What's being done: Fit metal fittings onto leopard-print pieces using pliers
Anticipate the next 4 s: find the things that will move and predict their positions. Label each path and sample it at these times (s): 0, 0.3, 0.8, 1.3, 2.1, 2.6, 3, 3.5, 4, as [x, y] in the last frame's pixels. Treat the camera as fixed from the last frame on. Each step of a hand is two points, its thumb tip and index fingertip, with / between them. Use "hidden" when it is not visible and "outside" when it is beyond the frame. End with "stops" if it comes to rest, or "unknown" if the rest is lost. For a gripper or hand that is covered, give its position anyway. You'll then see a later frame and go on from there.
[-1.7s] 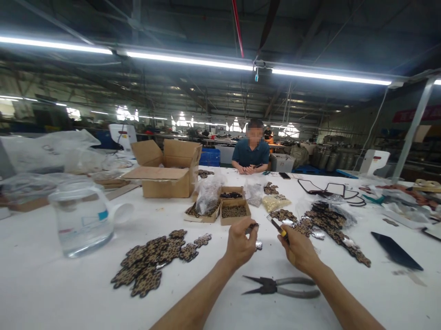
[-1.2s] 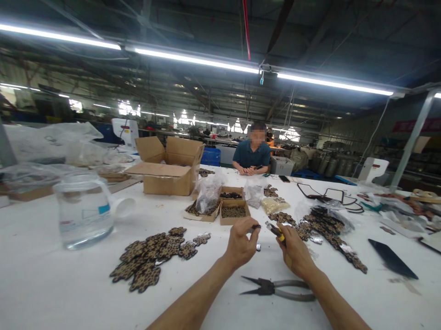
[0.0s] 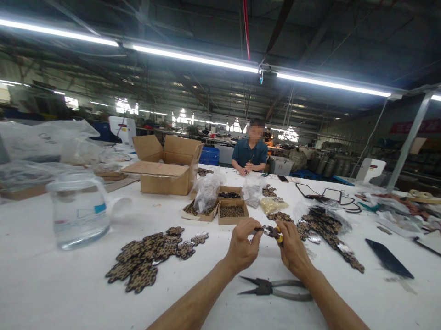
yellow and black handled pliers: [278, 236] [278, 235] [278, 235] [289, 235] [288, 239] stops
small leopard-print piece: [258, 229] [259, 229] [257, 229] [266, 238] [271, 246] stops
left hand: [262, 232]/[265, 232] [261, 233]/[264, 232] [260, 232]/[263, 231] [269, 241]/[271, 243] [273, 249]/[277, 251] [272, 250]/[276, 251] stops
right hand: [284, 241]/[276, 222] [285, 241]/[275, 223] [285, 242]/[275, 221] [278, 233]/[278, 240] [278, 246]/[278, 244] [278, 248]/[277, 244] stops

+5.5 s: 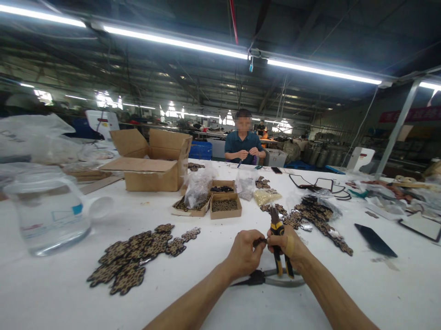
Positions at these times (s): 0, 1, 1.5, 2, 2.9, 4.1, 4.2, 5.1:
small leopard-print piece: [260, 241] [260, 241] [260, 241] [260, 242] [260, 243] [243, 221] stops
left hand: [264, 245]/[266, 250] [264, 244]/[265, 249] [264, 244]/[267, 247] [263, 245]/[266, 250] [264, 246]/[267, 249] [249, 223]/[252, 223] stops
right hand: [269, 242]/[268, 238] [270, 241]/[269, 238] [270, 241]/[269, 238] [270, 244]/[268, 242] [270, 244]/[268, 240] [269, 229]/[269, 224] [270, 230]/[268, 220] [272, 229]/[267, 217]

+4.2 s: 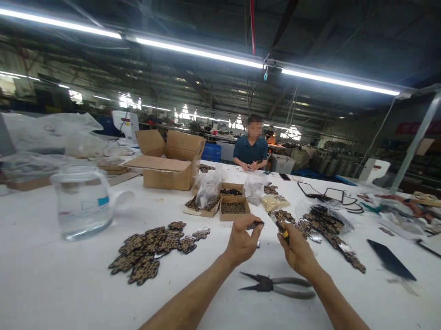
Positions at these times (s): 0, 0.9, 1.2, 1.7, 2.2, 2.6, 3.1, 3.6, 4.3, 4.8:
small leopard-print piece: [256, 224] [257, 221] [257, 220] [259, 223] [261, 224] [261, 226] [263, 226] [264, 228] stops
left hand: [261, 226]/[264, 226] [260, 224]/[263, 224] [261, 223]/[263, 223] [263, 225]/[265, 224] [266, 228]/[267, 227] [267, 229]/[268, 228] [267, 230]/[270, 230] [266, 231]/[269, 233] stops
right hand: [281, 235]/[279, 225] [282, 234]/[278, 222] [282, 234]/[278, 220] [288, 242]/[282, 216] [288, 243]/[281, 216] [289, 241]/[280, 217] [291, 240]/[280, 219] [291, 238]/[279, 221] stops

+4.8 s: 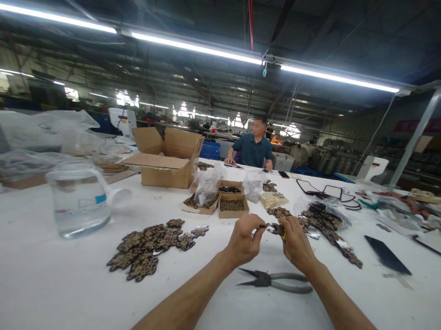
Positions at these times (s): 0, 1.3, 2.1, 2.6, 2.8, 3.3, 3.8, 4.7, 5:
yellow and black handled pliers: [282, 231] [282, 233] [289, 236] [289, 235] [289, 236] [286, 237] [290, 232] [279, 227] [280, 226]
small leopard-print piece: [262, 226] [256, 223] [267, 233] [267, 235] [266, 235] [265, 236] [259, 228] [252, 219] [254, 220]
left hand: [264, 228]/[266, 231] [259, 225]/[263, 226] [270, 236]/[274, 237] [272, 239]/[274, 240] [271, 238]/[273, 239] [268, 240]/[269, 241] [264, 232]/[265, 234] [255, 222]/[258, 222] [257, 224]/[259, 224]
right hand: [287, 234]/[277, 221] [280, 232]/[277, 223] [277, 235]/[277, 233] [277, 235]/[278, 234] [275, 233]/[277, 233] [273, 234]/[275, 235] [280, 227]/[281, 231] [287, 234]/[280, 212] [292, 233]/[285, 209]

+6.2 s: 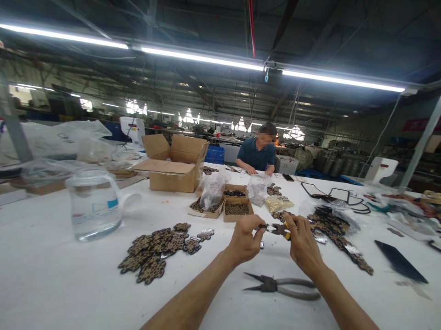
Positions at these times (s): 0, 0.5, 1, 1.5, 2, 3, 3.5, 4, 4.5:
yellow and black handled pliers: [285, 232] [285, 232] [284, 232] [285, 234] [285, 234] [285, 234] [287, 232] [288, 261] [290, 261]
small leopard-print piece: [263, 226] [262, 227] [261, 227] [261, 229] [261, 229] [262, 230] [257, 226] [255, 225] [254, 223]
right hand: [298, 236]/[285, 214] [298, 236]/[286, 214] [297, 239]/[286, 214] [296, 239]/[283, 219] [295, 239]/[284, 225] [295, 241]/[283, 229] [296, 244]/[284, 220] [299, 254]/[288, 244] [279, 238]/[276, 238]

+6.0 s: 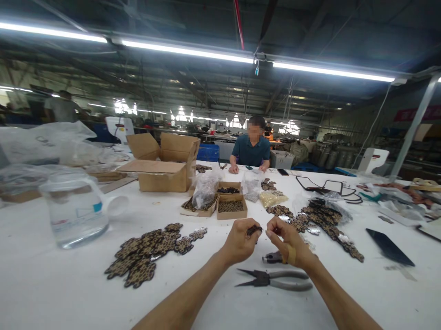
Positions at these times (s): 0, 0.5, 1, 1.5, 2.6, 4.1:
yellow and black handled pliers: [280, 258] [280, 258] [280, 258] [279, 247] hidden [274, 226]
small leopard-print piece: [254, 229] [256, 232] [255, 231] [250, 227] [247, 222] [251, 221]
left hand: [260, 233]/[261, 236] [260, 236]/[262, 239] [261, 236]/[263, 238] [256, 231]/[257, 234] [252, 224]/[254, 227] [253, 226]/[255, 227]
right hand: [269, 233]/[271, 236] [268, 235]/[271, 238] [273, 236]/[273, 235] [282, 254]/[282, 250] unknown

